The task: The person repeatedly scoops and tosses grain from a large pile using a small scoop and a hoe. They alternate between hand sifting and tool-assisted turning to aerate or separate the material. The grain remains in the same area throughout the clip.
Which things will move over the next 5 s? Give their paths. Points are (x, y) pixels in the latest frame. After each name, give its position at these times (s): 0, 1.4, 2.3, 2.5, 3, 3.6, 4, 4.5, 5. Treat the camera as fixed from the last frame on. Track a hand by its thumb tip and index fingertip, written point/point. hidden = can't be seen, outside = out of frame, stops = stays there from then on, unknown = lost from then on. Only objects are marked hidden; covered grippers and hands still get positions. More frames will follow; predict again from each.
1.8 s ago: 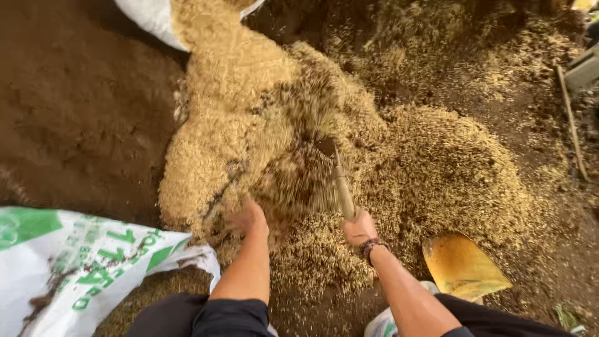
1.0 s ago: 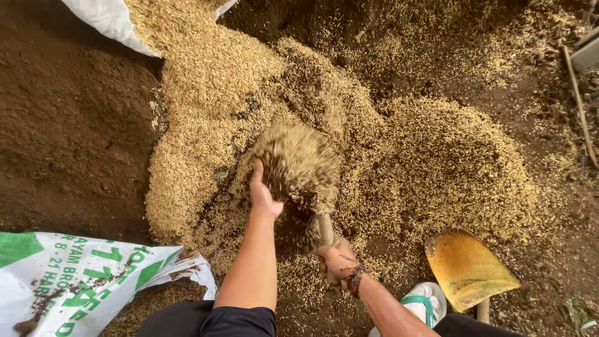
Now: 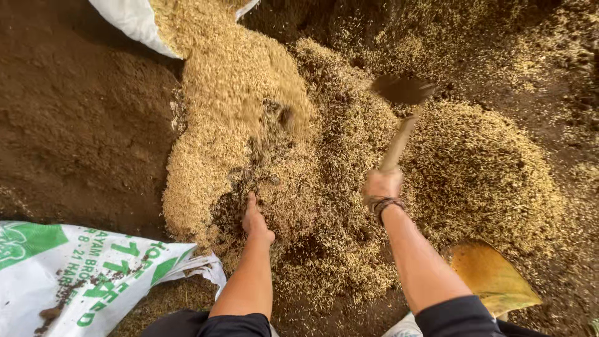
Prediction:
small hoe with wooden handle: (401, 136) (339, 200) (334, 206) (333, 203) (333, 201) (342, 211) (343, 211) (378, 208) (341, 215)
pile of grain husks mixed with soil: (299, 183) (287, 195) (302, 193) (306, 192) (351, 171) (351, 171) (351, 171) (340, 169) (309, 178)
left hand: (252, 190)/(249, 209) (247, 225)/(225, 217) (268, 218)/(263, 217) (263, 187)/(278, 190) (278, 182)/(288, 193) (311, 187)/(314, 192) (294, 183)/(294, 193) (273, 194)/(270, 206) (258, 178)/(265, 195)
right hand: (359, 191)/(362, 183) (340, 240)/(345, 232) (334, 243)/(339, 233) (333, 243)/(338, 234) (326, 237)/(334, 229) (340, 256)/(348, 249) (342, 254)/(350, 246) (355, 244)/(367, 236) (327, 244)/(332, 233)

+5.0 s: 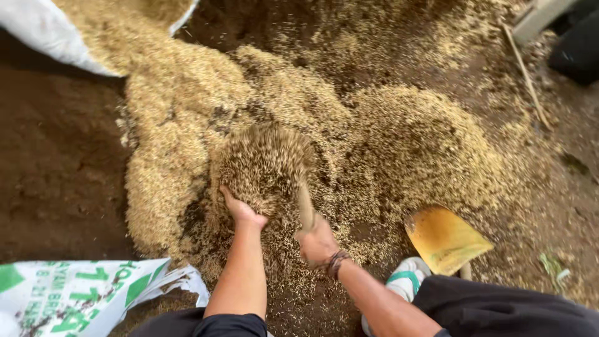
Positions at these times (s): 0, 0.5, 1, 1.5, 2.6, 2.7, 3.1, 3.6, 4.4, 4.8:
small hoe with wooden handle: (305, 206) (291, 162) (317, 191) (312, 164) (315, 199) (311, 212) (310, 150) (299, 149) (318, 149) (320, 211)
pile of grain husks mixed with soil: (264, 173) (250, 163) (259, 178) (252, 153) (259, 175) (257, 177) (267, 139) (260, 159) (260, 162) (258, 178)
left hand: (220, 186)/(232, 203) (202, 209)/(196, 239) (207, 202)/(216, 219) (212, 161)/(222, 170) (214, 194)/(228, 211) (215, 192)/(233, 197) (234, 173)/(244, 185) (232, 194)/(208, 221) (231, 203)/(220, 219) (226, 202)/(239, 208)
right hand: (296, 235)/(300, 224) (299, 199)/(300, 200) (311, 230)/(314, 233) (312, 207)/(316, 193) (309, 217)/(310, 218) (302, 228)/(305, 227) (302, 181)/(307, 164) (323, 186)/(322, 181) (328, 195)/(327, 187) (312, 228)/(314, 230)

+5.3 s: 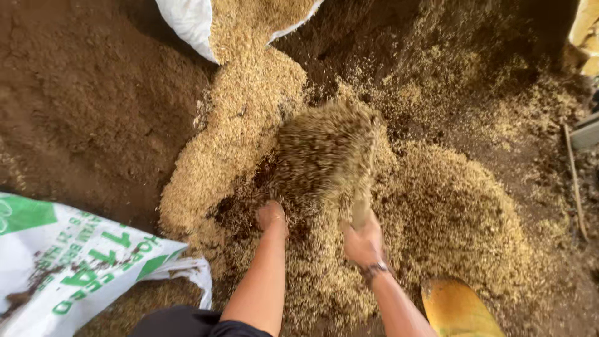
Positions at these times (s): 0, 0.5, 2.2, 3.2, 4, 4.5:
small hoe with wooden handle: (360, 208) (396, 217) (335, 251) (331, 212) (371, 194) (335, 187)
pile of grain husks mixed with soil: (318, 173) (299, 206) (298, 187) (287, 195) (293, 201) (292, 181)
left hand: (269, 189)/(274, 201) (256, 249)/(245, 285) (237, 211)/(237, 235) (233, 221)/(210, 248) (261, 196)/(261, 211) (279, 204)/(271, 215)
right hand: (340, 230)/(349, 217) (356, 265)/(362, 261) (316, 270)/(316, 274) (329, 261)/(331, 253) (353, 235)/(355, 230) (338, 230)/(338, 222)

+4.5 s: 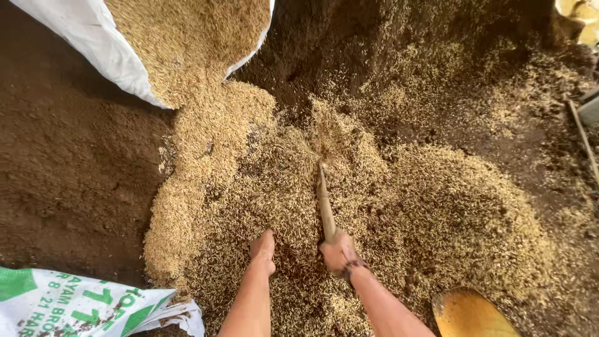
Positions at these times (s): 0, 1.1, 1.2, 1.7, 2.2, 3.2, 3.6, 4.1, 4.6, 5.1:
small hoe with wooden handle: (325, 206) (369, 191) (392, 193) (354, 257) (365, 251) outside outside outside stops
yellow plastic scoop: (473, 316) (473, 316) (473, 316) (473, 316) (473, 316) (473, 316) (473, 316) (473, 316) outside (352, 308)
pile of grain husks mixed with soil: (281, 206) (298, 223) (295, 219) (302, 219) (288, 217) (301, 231) stops
left hand: (271, 231)/(266, 243) (262, 240)/(254, 250) (260, 237)/(256, 247) (260, 221)/(270, 226) (267, 214)/(269, 228) (291, 252)/(275, 252) (289, 260)/(270, 251) (262, 265)/(249, 272) (250, 277)/(220, 289) (268, 262)/(241, 278)
right hand: (333, 251)/(333, 242) (362, 247)/(366, 238) (366, 244)/(368, 243) (342, 284)/(346, 278) (351, 278)/(351, 281) outside outside (485, 336)/(486, 335) outside (352, 307)/(358, 292)

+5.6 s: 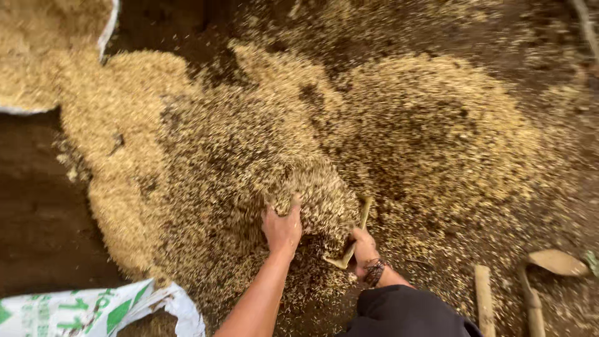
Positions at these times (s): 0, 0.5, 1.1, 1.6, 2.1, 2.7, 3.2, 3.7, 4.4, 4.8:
yellow plastic scoop: (348, 236) (530, 100) (295, 188) (373, 221) (314, 215) (516, 128) (467, 170) (328, 183) (302, 169) (376, 200)
pile of grain husks mixed with soil: (262, 183) (247, 176) (238, 179) (254, 186) (251, 187) (253, 182) (253, 182) (242, 185) (240, 184) (254, 184)
left hand: (299, 196)/(269, 204) (325, 158)/(296, 150) (227, 242)/(204, 268) (220, 209)/(206, 230) (272, 195)/(262, 214) (267, 218)/(248, 216) (254, 258)/(259, 287) (235, 210)/(244, 219) (235, 224)/(224, 236) (224, 217)/(207, 227)
right hand: (350, 225)/(350, 226) (502, 120)/(573, 95) (318, 197)/(315, 164) (383, 223)/(398, 207) (326, 215)/(323, 213) (499, 153)/(539, 125) (478, 186)/(525, 161) (339, 193)/(352, 155) (321, 174)/(311, 152) (387, 203)/(401, 170)

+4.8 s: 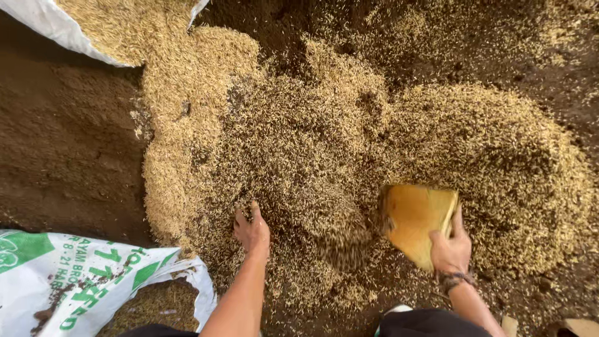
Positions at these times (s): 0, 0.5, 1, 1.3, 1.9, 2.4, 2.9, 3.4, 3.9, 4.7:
yellow plastic scoop: (418, 223) (354, 222) (486, 198) outside (307, 163) (273, 198) (249, 284) (362, 172) (295, 268) (338, 209)
pile of grain husks mixed with soil: (295, 178) (292, 180) (292, 176) (292, 176) (292, 176) (292, 176) (296, 180) (298, 164) (300, 173) (286, 169)
left hand: (257, 203)/(237, 209) (304, 198)/(285, 207) (294, 198)/(278, 190) (292, 207)/(278, 208) (270, 147)/(297, 144) (248, 200)/(228, 172) (233, 195)/(197, 163) (236, 183)/(201, 155) (258, 176)/(224, 147) (238, 184)/(205, 158)
right hand: (426, 228)/(449, 198) (354, 228)/(360, 212) (496, 212)/(491, 193) (598, 150)/outside (323, 189)/(344, 131) (296, 186)/(301, 181) (242, 280)/(259, 245) (348, 180)/(374, 169) (295, 262)/(311, 249) (330, 213)/(345, 198)

